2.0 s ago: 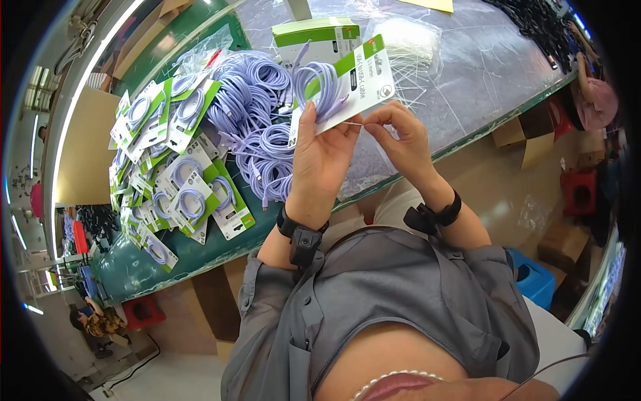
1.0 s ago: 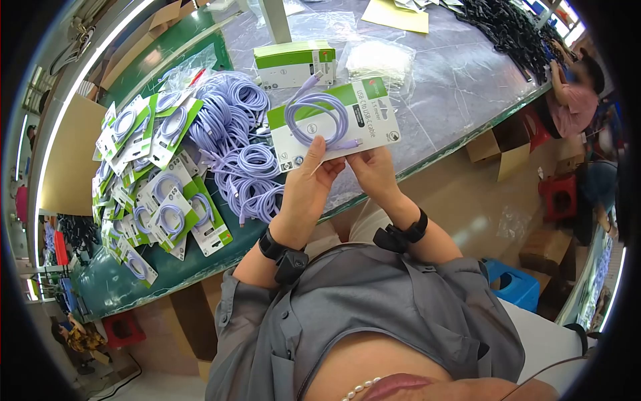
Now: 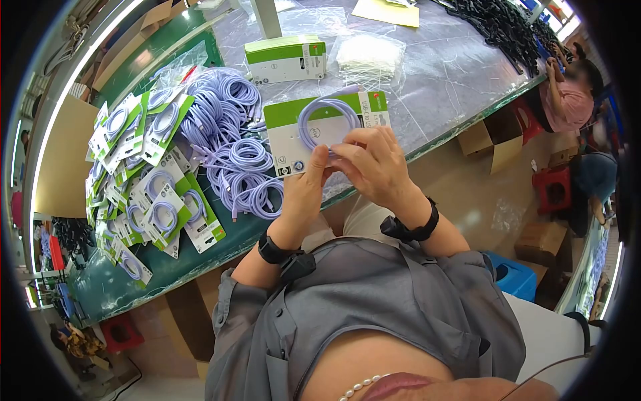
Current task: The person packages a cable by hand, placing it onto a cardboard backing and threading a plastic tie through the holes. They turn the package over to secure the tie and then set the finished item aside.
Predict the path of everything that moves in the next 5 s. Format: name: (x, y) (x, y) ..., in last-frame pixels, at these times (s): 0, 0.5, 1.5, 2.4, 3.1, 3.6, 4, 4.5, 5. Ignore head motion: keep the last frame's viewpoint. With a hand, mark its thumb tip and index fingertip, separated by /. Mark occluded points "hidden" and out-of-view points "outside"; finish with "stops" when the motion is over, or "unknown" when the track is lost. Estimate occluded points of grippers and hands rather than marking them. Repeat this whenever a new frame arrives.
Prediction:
green and white cardboard backing card: (327, 130) (349, 159) (389, 186) (399, 200) (315, 117) (316, 129) stops
coiled lavender USB cable: (327, 125) (376, 154) hidden hidden (329, 124) (326, 127) (323, 132) (324, 134) (329, 136)
left hand: (317, 148)/(324, 140) (342, 172)/(334, 155) (350, 181)/(360, 180) (358, 194)/(369, 198) (319, 141)/(309, 126) (323, 151)/(315, 134) (320, 156)/(310, 138) stops
right hand: (340, 164)/(340, 148) (350, 174)/(354, 168) (343, 191)/(340, 155) (371, 201)/(358, 177) (344, 153)/(357, 145) (340, 143)/(342, 138) (341, 147)/(342, 140) (345, 151)/(343, 144) (344, 157)/(342, 149)

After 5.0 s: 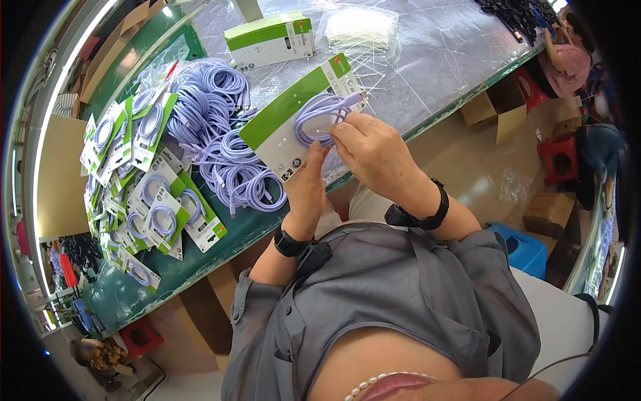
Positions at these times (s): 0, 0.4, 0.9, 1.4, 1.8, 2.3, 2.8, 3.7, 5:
green and white cardboard backing card: (303, 115) (308, 119) (303, 122) (325, 127) (310, 122) (318, 133) (333, 134) (366, 152) (351, 122)
coiled lavender USB cable: (322, 119) (326, 121) (307, 125) (327, 129) (312, 120) (320, 129) (322, 134) (366, 154) (359, 121)
white plastic zip tie: (325, 129) (321, 141) (316, 153) (329, 155) (320, 144) hidden hidden (366, 175) hidden
left hand: (316, 146)/(299, 125) (319, 147)/(298, 130) (299, 150)/(295, 132) (318, 155)/(314, 136) (303, 147)/(305, 132) (322, 158)/(314, 138) (325, 161)/(319, 141) (303, 162)/(311, 144) (340, 147)/(353, 140)
right hand: (340, 141)/(337, 132) (343, 144)/(340, 136) (369, 114)/(365, 104) (336, 147)/(333, 125) (373, 137)/(375, 122) (352, 157)/(343, 144) (358, 145)/(355, 128) (381, 103)/(374, 115) (362, 150)/(360, 134)

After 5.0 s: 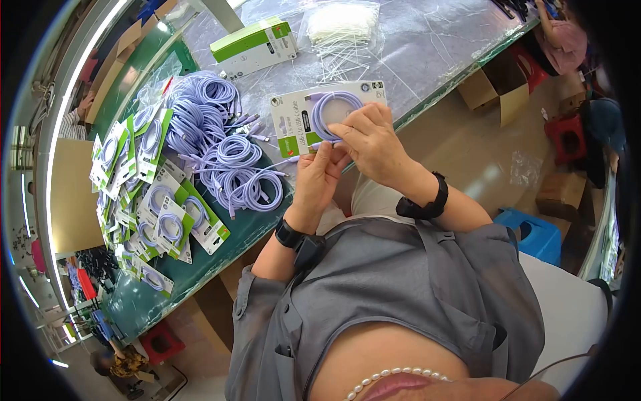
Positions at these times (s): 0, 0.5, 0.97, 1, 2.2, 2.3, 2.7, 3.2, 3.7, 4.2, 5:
green and white cardboard backing card: (330, 117) (332, 130) (330, 136) (331, 136) (328, 129) (327, 129) (287, 146) (264, 134) (270, 127) (268, 111) (238, 118)
coiled lavender USB cable: (337, 115) (342, 127) (338, 129) (338, 129) (337, 128) (339, 128) (285, 145) (271, 127) (269, 124) (258, 119) hidden
white plastic zip tie: hidden hidden hidden hidden hidden hidden hidden (285, 118) (287, 117) (281, 113) (269, 105)
white plastic zip tie: hidden hidden hidden hidden hidden hidden hidden hidden (316, 82) (287, 126) (261, 142)
left hand: (322, 143)/(335, 135) (333, 154)/(342, 144) (335, 153)/(344, 143) (336, 154)/(344, 143) (322, 151)/(331, 141) (323, 150)/(329, 140) (274, 167)/(275, 155) (265, 151)/(266, 141) (248, 148)/(256, 133) (250, 146)/(260, 135) (250, 149)/(252, 138)
right hand: (341, 144)/(337, 128) (342, 143)/(340, 141) (337, 133)/(345, 135) (337, 133)/(344, 135) (347, 152)/(349, 148) (346, 152)/(349, 147) (374, 91)/(376, 87) (295, 82)/(307, 74) (308, 72)/(303, 70) (299, 130)/(296, 122) (284, 136)/(283, 133)

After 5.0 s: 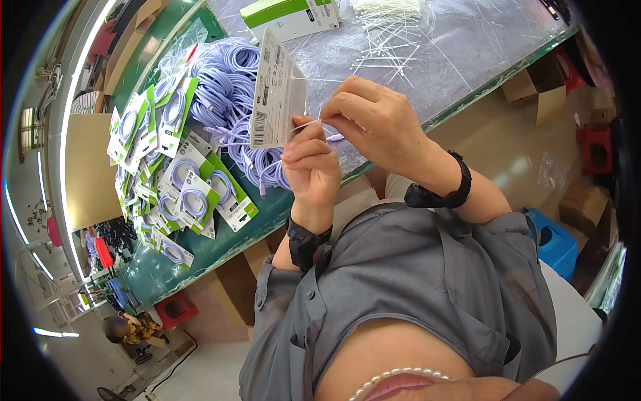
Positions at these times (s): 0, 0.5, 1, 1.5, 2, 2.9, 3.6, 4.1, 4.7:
green and white cardboard backing card: (278, 92) (278, 95) (278, 96) (290, 95) (331, 86) (364, 123) (367, 129) (376, 135) (377, 135)
coiled lavender USB cable: hidden hidden hidden (283, 102) (325, 93) hidden hidden hidden hidden
white plastic zip tie: (317, 80) (317, 83) (318, 85) (320, 78) (352, 82) hidden (343, 78) (351, 83) (359, 77)
white plastic zip tie: (307, 123) (304, 128) (304, 133) (302, 134) (336, 137) hidden hidden hidden hidden
left hand: (291, 128)/(296, 116) (292, 131)/(294, 119) (293, 134)/(295, 122) (290, 131)/(298, 119) (304, 131)/(330, 114) (348, 143)/(332, 124) (350, 152)/(329, 128) (356, 161)/(336, 137) (362, 152)/(348, 130)
right hand: (334, 117)/(334, 114) (331, 121)/(331, 118) (331, 126)/(331, 123) (328, 129)/(324, 125) (366, 109)/(359, 83) (363, 124)/(360, 115) (372, 115)/(361, 104) (361, 131)/(344, 123) (399, 134)/(401, 127)

